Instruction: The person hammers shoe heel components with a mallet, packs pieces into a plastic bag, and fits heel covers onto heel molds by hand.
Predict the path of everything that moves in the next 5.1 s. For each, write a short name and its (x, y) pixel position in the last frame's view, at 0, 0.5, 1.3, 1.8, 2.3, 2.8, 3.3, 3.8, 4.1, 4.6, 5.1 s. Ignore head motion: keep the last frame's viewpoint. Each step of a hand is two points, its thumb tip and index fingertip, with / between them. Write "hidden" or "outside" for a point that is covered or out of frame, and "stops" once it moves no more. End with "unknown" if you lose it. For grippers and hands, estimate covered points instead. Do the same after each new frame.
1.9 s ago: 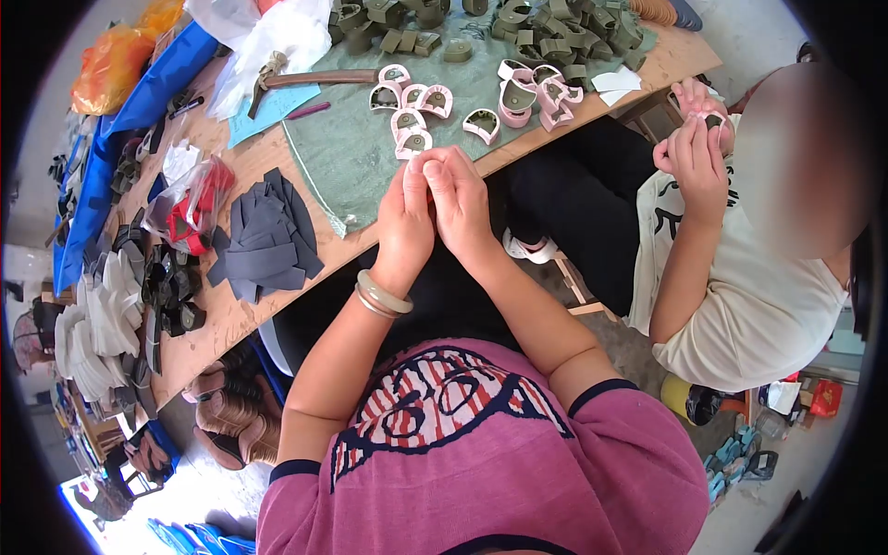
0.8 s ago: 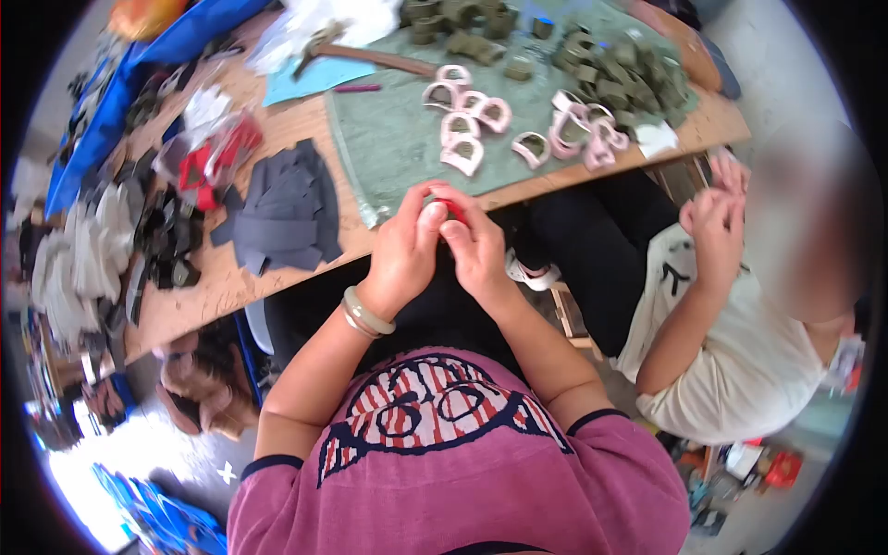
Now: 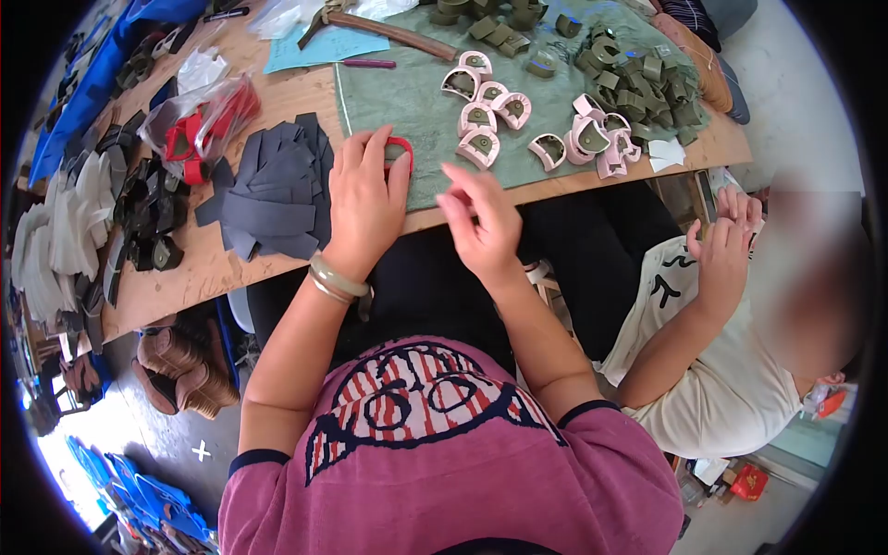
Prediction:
pink covered heel piece: (619, 144) (618, 147) (472, 215) (472, 222) (534, 202) (562, 173) (574, 170) (559, 174) (565, 175) (569, 181) (572, 165)
left hand: (406, 159)/(390, 130) (404, 161)/(384, 131) (444, 175)/(489, 207) (487, 228)/(474, 205) (547, 235)/(536, 175) (563, 199)/(557, 150) (573, 194)/(571, 145) (543, 187)/(550, 159) (555, 189)/(563, 159) (560, 203)/(577, 175) (566, 199)/(569, 152)
right hand: (450, 197)/(454, 163) (605, 148)/(637, 131) (492, 211)/(495, 189) (500, 215)/(497, 201) (560, 211)/(552, 188) (590, 186)/(569, 162) (577, 186)/(575, 152) (577, 186)/(563, 154) (581, 187)/(574, 150) (580, 189)/(585, 149) (570, 183)/(581, 157)

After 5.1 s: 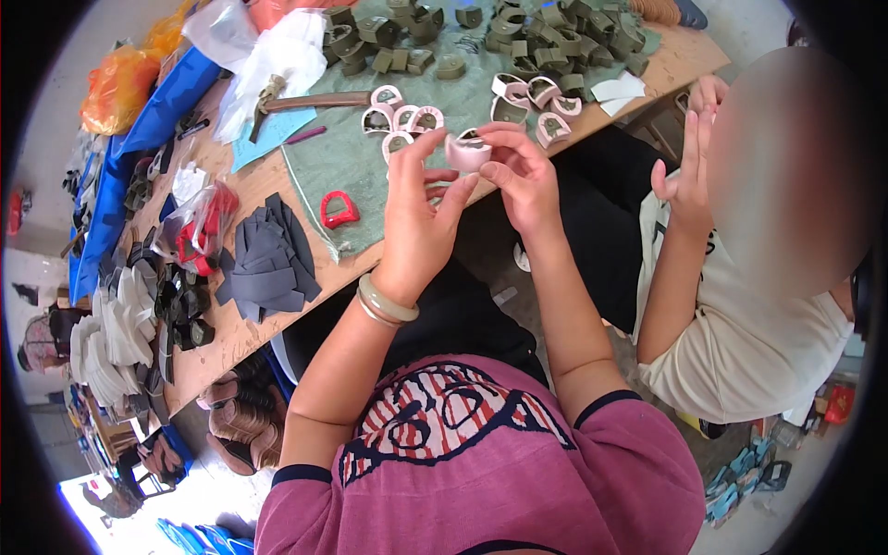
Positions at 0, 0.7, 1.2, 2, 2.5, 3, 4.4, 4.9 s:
pink covered heel piece: (468, 151) (391, 213) (378, 226) (400, 222) (402, 232) (410, 228) (457, 186) (468, 177)
left hand: (479, 185)/(459, 141) (349, 197)/(395, 180) (349, 211)/(388, 203) (381, 214)/(406, 196) (401, 238)/(406, 207) (404, 231)/(416, 199) (458, 183)/(466, 167) (454, 162)/(475, 157)
right hand: (482, 167)/(485, 137) (413, 209)/(402, 187) (395, 206)/(379, 200) (423, 216)/(415, 207) (419, 225)/(412, 219) (426, 222)/(419, 217) (480, 180)/(468, 190) (492, 162)/(488, 180)

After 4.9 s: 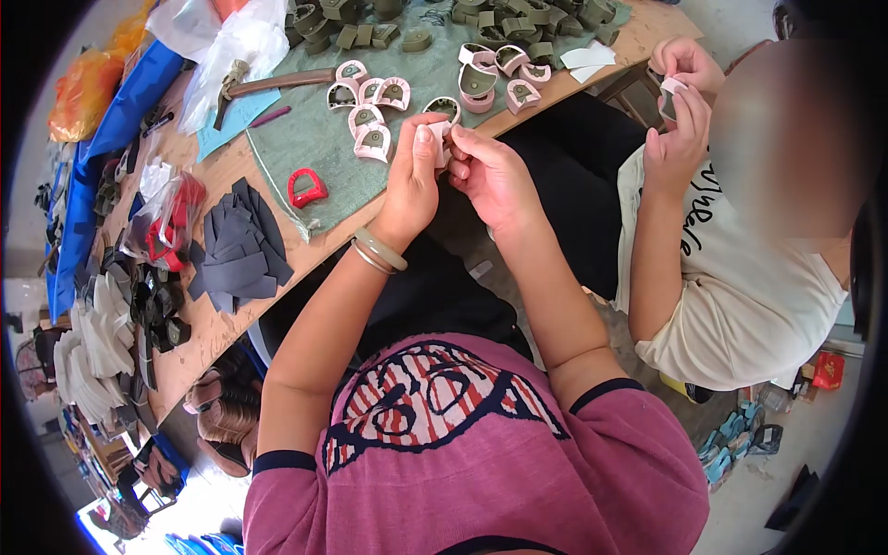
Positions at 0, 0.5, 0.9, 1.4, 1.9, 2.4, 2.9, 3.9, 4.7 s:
pink covered heel piece: (438, 143) (436, 150) (424, 138) (430, 150) (425, 151) (412, 155) (396, 171) (341, 217) (317, 226)
left hand: (423, 128)/(445, 123) (434, 144)/(441, 130) (399, 111)/(433, 115) (398, 111)/(436, 115) (417, 145)/(430, 142) (386, 135)/(413, 142) (347, 141)/(405, 132) (308, 213)/(331, 197) (268, 213)/(321, 198)
right hand: (462, 126)/(459, 145) (448, 142)/(431, 153) (449, 150)/(427, 167) (455, 132)/(444, 137) (440, 139)/(441, 133) (427, 163)/(418, 147) (428, 154)/(411, 153) (358, 195)/(356, 189) (343, 195)/(339, 194)

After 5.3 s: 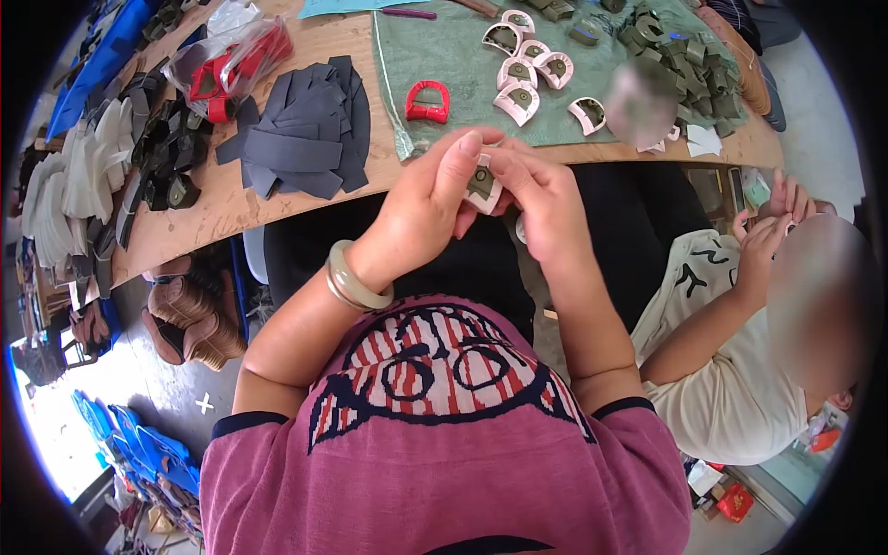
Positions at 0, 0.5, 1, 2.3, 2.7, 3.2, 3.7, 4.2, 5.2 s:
pink covered heel piece: (481, 185) (497, 183) (496, 189) (541, 173) (537, 193) (745, 238) (529, 163) (520, 140) (595, 120)
left hand: (468, 131)/(500, 137) (485, 136)/(523, 156) (497, 154)/(509, 152) (524, 143)/(528, 188) (536, 165)/(530, 194) (530, 162)/(545, 175) (514, 144)/(526, 173) (498, 128)/(522, 150) (502, 149)/(503, 134)
right hand: (491, 157)/(464, 160) (564, 157)/(536, 146) (758, 227)/(788, 221) (520, 202)/(534, 132) (550, 188)/(521, 157) (728, 227)/(736, 203) (548, 156)/(521, 134) (532, 147)/(520, 115) (611, 142)/(602, 102)

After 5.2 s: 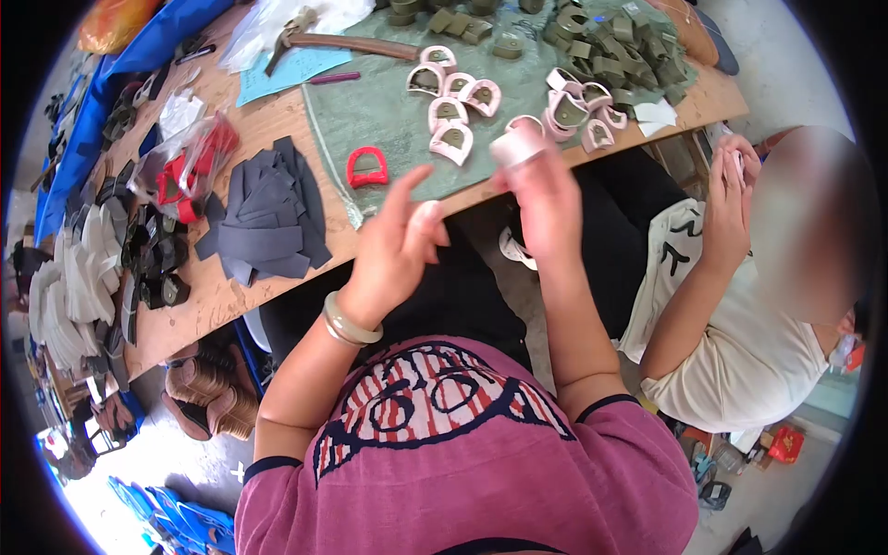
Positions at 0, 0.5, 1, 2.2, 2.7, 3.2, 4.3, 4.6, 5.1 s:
pink covered heel piece: (519, 147) (613, 132) (611, 151) (638, 161) (637, 165) (632, 159) (513, 79) stops
pink covered heel piece: (481, 97) (481, 97) (481, 97) (481, 97) (481, 97) (481, 97) (481, 97) (481, 94) (443, 137)
left hand: (434, 203)/(437, 185) (426, 203)/(421, 186) (426, 212)/(426, 196) (427, 216)/(435, 202) (428, 217)/(434, 203) (429, 218)/(435, 206) (429, 222)/(435, 206) (434, 218)/(426, 194) (420, 137)/(439, 163)
right hand: (539, 165)/(523, 125) (643, 143)/(614, 110) (645, 152)/(620, 118) (667, 153)/(644, 135) (664, 155)/(639, 139) (664, 149)/(633, 129) (501, 91)/(494, 53) (484, 110)/(474, 71) (459, 147)/(446, 110)

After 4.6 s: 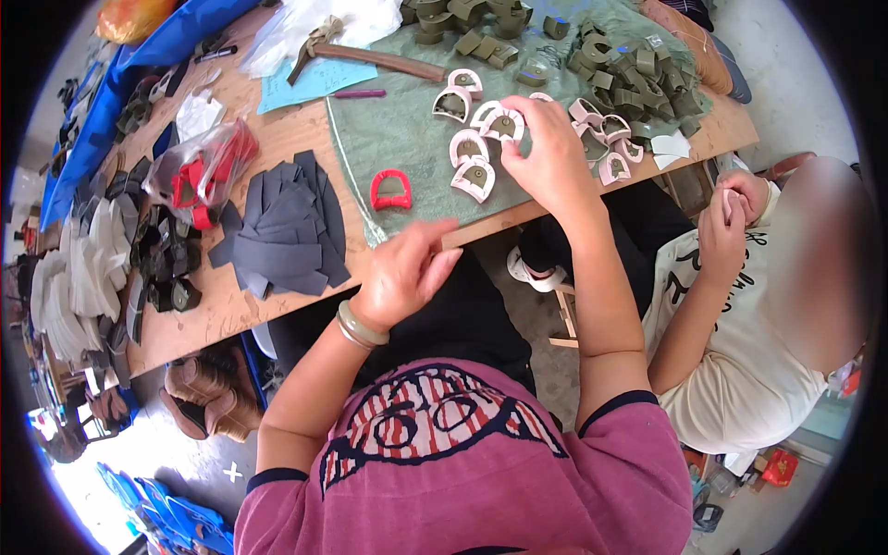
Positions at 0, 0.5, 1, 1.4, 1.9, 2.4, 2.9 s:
pink covered heel piece: (505, 125) (468, 169) (466, 216) (475, 226) (502, 127) stops
pink covered heel piece: (469, 147) (469, 147) (469, 147) (469, 147) (431, 183) (408, 138) (397, 140)
pink covered heel piece: (473, 178) (473, 178) (473, 178) (473, 178) (473, 178) (474, 160) (442, 173)
pink covered heel piece: (486, 117) (486, 117) (486, 117) (486, 117) (488, 151) stops
left hand: (454, 247)/(449, 224) (448, 170)/(462, 194) (449, 206)/(471, 230) (457, 235)/(467, 237) (430, 200)/(416, 180) (394, 130)/(379, 116) (394, 215)/(375, 193)
right hand: (508, 142)/(502, 103) (485, 181)/(474, 143) (481, 211)/(468, 183) (477, 231)/(480, 191) (495, 146)/(503, 117) (460, 179)/(470, 146) (432, 194)/(433, 161)

